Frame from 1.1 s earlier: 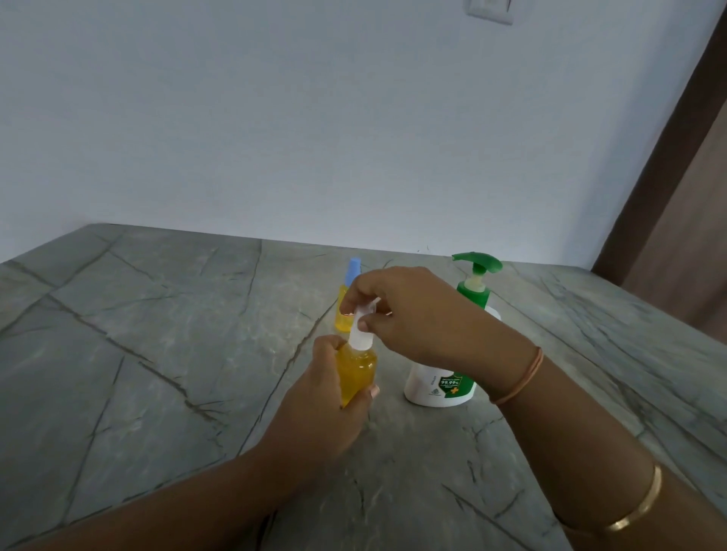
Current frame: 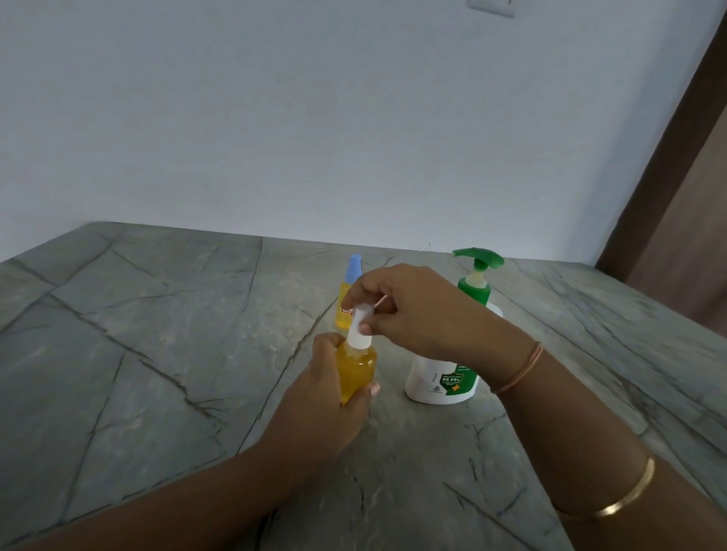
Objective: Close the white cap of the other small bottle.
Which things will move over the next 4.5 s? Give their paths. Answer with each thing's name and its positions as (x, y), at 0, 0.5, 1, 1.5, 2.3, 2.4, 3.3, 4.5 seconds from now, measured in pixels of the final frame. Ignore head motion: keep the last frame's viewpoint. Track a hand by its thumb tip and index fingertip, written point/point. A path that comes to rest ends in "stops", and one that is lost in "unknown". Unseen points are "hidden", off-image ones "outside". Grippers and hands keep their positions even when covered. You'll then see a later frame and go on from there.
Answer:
left hand: (380, 370)/(345, 323) (376, 369)/(347, 320) (367, 379)/(350, 333) (379, 378)/(365, 332) (383, 390)/(380, 342) (386, 393)/(379, 350) (375, 365)/(363, 339) (374, 374)/(365, 342)
right hand: (354, 322)/(339, 302) (340, 338)/(345, 308) (337, 346)/(350, 337) (349, 345)/(343, 314) (344, 345)/(349, 322) (347, 349)/(346, 316) (342, 335)/(350, 315) (338, 334)/(344, 321)

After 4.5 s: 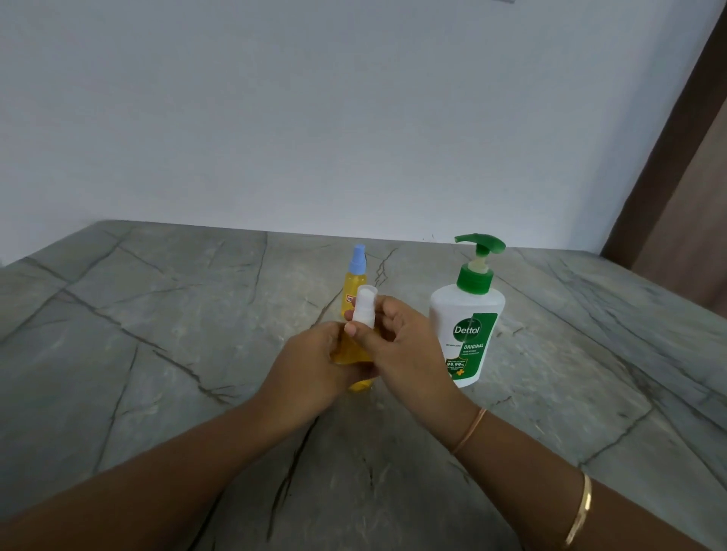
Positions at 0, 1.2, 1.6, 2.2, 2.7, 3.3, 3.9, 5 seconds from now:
small yellow spray bottle with white cap: (358, 344) (317, 284) (318, 284) (320, 277) (322, 258) stops
small yellow spray bottle with blue cap: (354, 285) (354, 285) (352, 283) (342, 277) (343, 256) stops
white Dettol bottle with green pump: (463, 324) (463, 324) (463, 324) (463, 324) (463, 324) (463, 324) (463, 324) (442, 300)
left hand: (380, 359)/(370, 329) (330, 303)/(298, 262) (327, 294)/(309, 270) (330, 288)/(315, 272) (335, 257)/(321, 266) (316, 274)/(299, 239) (417, 346)/(415, 287) (440, 324)/(424, 286)
right hand: (343, 321)/(349, 308) (355, 305)/(369, 270) (352, 290)/(356, 269) (343, 282)/(347, 268) (347, 265)/(348, 252) (329, 263)/(348, 248) (429, 347)/(424, 338) (433, 327)/(449, 289)

